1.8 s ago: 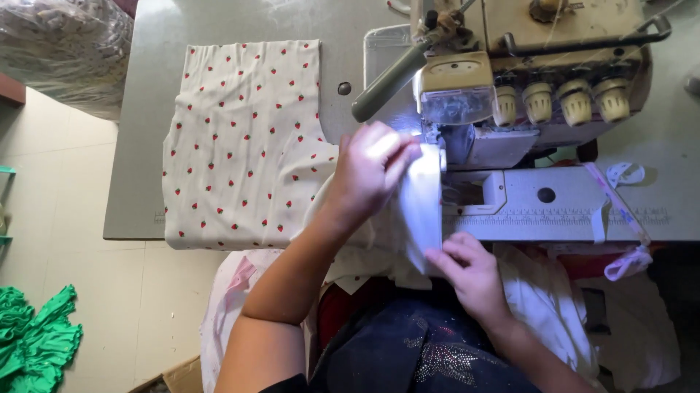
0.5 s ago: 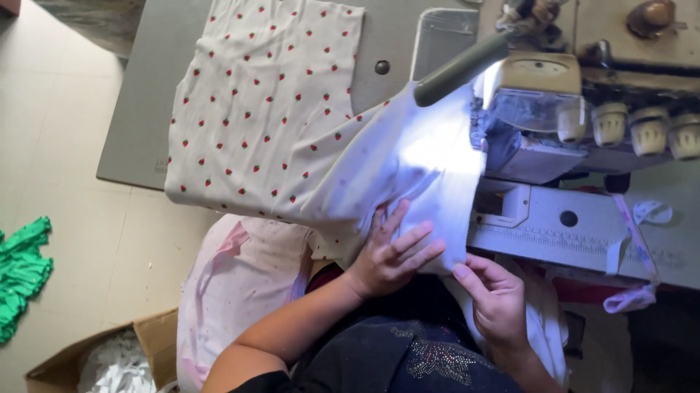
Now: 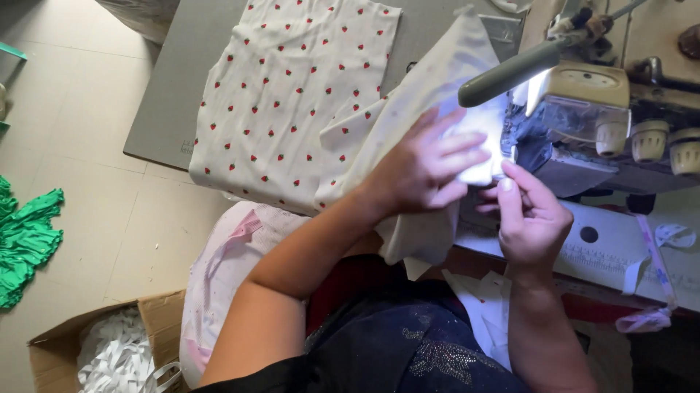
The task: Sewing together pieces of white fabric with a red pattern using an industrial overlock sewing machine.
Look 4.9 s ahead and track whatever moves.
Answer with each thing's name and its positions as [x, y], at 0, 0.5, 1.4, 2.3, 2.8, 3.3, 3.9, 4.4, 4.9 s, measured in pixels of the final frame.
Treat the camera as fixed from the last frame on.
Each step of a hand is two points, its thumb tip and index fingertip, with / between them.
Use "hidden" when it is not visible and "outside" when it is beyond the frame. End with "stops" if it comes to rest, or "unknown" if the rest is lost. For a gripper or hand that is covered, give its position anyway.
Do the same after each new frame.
white strawberry-print fabric piece: [421, 142] [423, 211] [462, 264] [405, 293] [397, 228] [394, 223] [426, 213] [437, 199] [418, 188]
left hand: [470, 183]/[487, 155] [457, 264]/[461, 219] [465, 259]/[481, 213] unknown
right hand: [506, 182]/[505, 166] [506, 194]/[498, 191] [480, 327]/[490, 299] [439, 271]/[431, 267] [503, 224]/[512, 214] [434, 247]/[440, 235] [477, 257]/[478, 270] [502, 230]/[482, 242] [479, 284]/[474, 291]

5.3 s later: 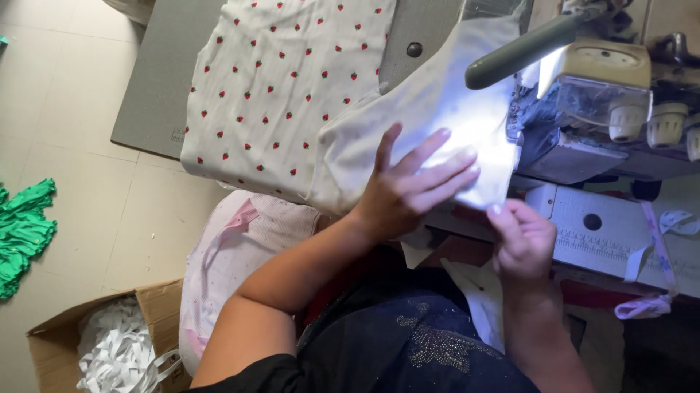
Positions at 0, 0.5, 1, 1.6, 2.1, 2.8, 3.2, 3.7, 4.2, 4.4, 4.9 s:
white strawberry-print fabric piece: [427, 136] [401, 113] [417, 205] [500, 331] [468, 275] [522, 310] [546, 340] [503, 320] [446, 307] [435, 270] [403, 271]
left hand: [457, 184]/[478, 174] [427, 134]/[450, 101] [527, 255]/[528, 199] [450, 331]/[464, 290] [380, 250]/[379, 246] [472, 288]/[493, 274] [468, 334]/[478, 306] [370, 276]/[387, 269] outside/[533, 353] [458, 268]/[511, 259] [472, 240]/[481, 214]
right hand: [498, 210]/[491, 203] [508, 194]/[481, 190] [558, 231]/[551, 223] [631, 302]/[619, 294] [527, 271]/[502, 253] [566, 325]/[558, 310] [599, 360]/[583, 336] [620, 342]/[617, 316] [542, 236]/[523, 225] [501, 190]/[498, 185] [470, 255]/[498, 160]

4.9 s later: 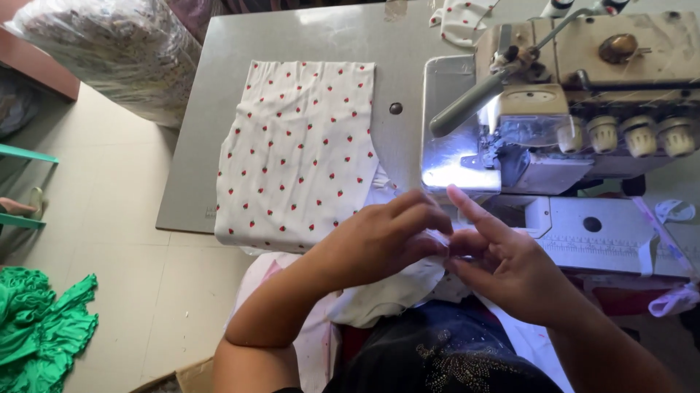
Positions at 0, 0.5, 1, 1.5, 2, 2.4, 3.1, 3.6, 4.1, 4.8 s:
white strawberry-print fabric piece: [399, 286] [370, 281] [363, 256] [353, 252] [420, 229] [455, 242] [451, 195] [445, 196] [445, 203] [447, 184]
left hand: [444, 251]/[445, 230] [401, 234]/[399, 229] [365, 196]/[355, 191] [352, 188]/[343, 186] [445, 148]/[437, 146] [483, 173]/[478, 169] [463, 83]/[459, 66] [436, 277]/[396, 273] [419, 295]/[417, 284] [412, 249]/[390, 224]
right hand: [451, 266]/[454, 188] [396, 274]/[394, 245] [403, 269]/[397, 259] [386, 267]/[389, 261] [458, 294]/[457, 277] [468, 311]/[457, 305] [487, 228]/[482, 220] [459, 276]/[466, 274] [467, 276]/[469, 280] [493, 229]/[497, 213]

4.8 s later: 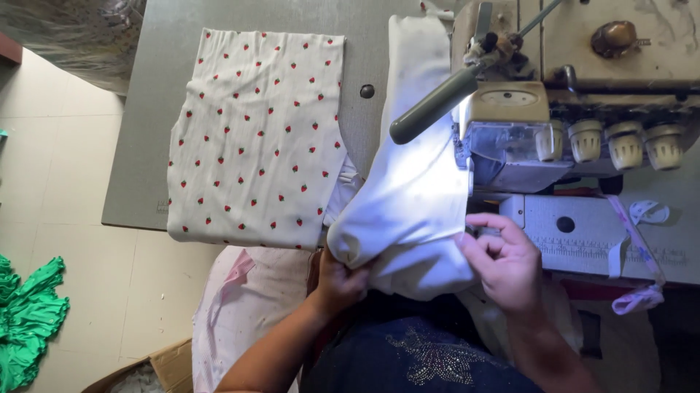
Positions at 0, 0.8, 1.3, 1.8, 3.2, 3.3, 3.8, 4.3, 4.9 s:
white strawberry-print fabric piece: [416, 186] [413, 182] [420, 185] [409, 196] [417, 169] [412, 156] [406, 94] [377, 183] [346, 194]
left hand: [376, 255]/[353, 228] [427, 274]/[418, 257] [433, 287]/[411, 293] [382, 241]/[368, 212] [382, 254]/[387, 229] [387, 241]/[409, 215] [381, 136]/[399, 108] [395, 264]/[387, 255] [361, 178]/[358, 178]
right hand: [461, 238]/[468, 220] [467, 272]/[462, 261] [461, 291]/[459, 290] [466, 296]/[469, 267] [448, 303]/[446, 285] [449, 284]/[449, 264] [455, 189]/[460, 170] [477, 202]/[452, 210] [409, 299]/[402, 265]

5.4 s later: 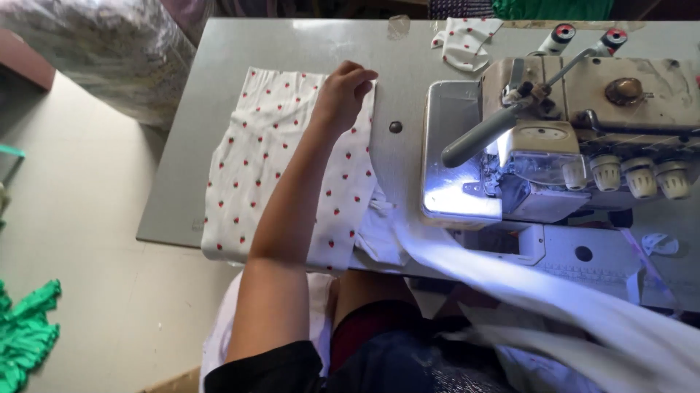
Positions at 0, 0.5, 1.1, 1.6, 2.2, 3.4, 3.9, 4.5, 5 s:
white strawberry-print fabric piece: [279, 164] [283, 168] [278, 190] [377, 231] [395, 241] [395, 252] [390, 259] [412, 261] [409, 257]
left hand: [367, 86]/[374, 77] [355, 93]/[358, 88] [215, 47]/[213, 37] [473, 216]/[481, 209] [312, 235]/[310, 239] [447, 241]/[444, 230] [465, 239]/[471, 230] [506, 207]/[509, 204] [486, 213]/[490, 202]

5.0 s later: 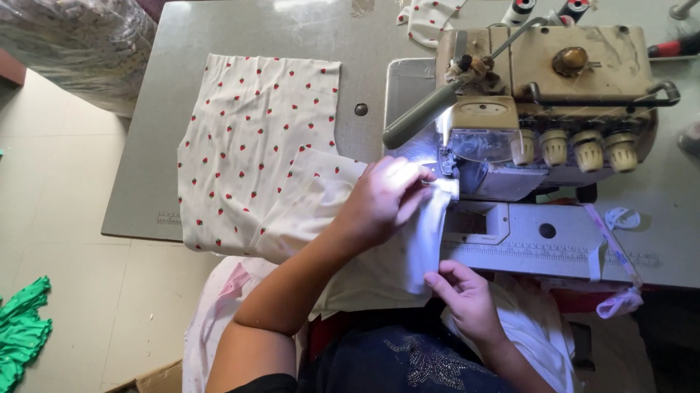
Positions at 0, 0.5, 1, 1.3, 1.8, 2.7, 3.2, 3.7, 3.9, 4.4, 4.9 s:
white strawberry-print fabric piece: [377, 240] [392, 230] [388, 219] [375, 202] [363, 181] [372, 276] [429, 315] [349, 241] [347, 265] [351, 208] [377, 225]
left hand: [428, 192]/[432, 180] [430, 151]/[431, 158] [397, 164]/[390, 155] [420, 295]/[418, 270] [403, 227]/[419, 214] [388, 246]/[388, 234] [383, 332]/[403, 348] [245, 214]/[254, 224] [219, 206]/[195, 231] [438, 235]/[441, 215] [435, 170]/[444, 154]
right hand: [430, 274]/[432, 278] [443, 257]/[446, 255] [422, 256]/[429, 251] [428, 268]/[427, 266] [443, 221]/[440, 226] [392, 359]/[379, 338] [448, 382]/[445, 325] [492, 307]/[492, 289] [513, 297]/[511, 290] [436, 247]/[443, 233] [428, 269]/[437, 285]

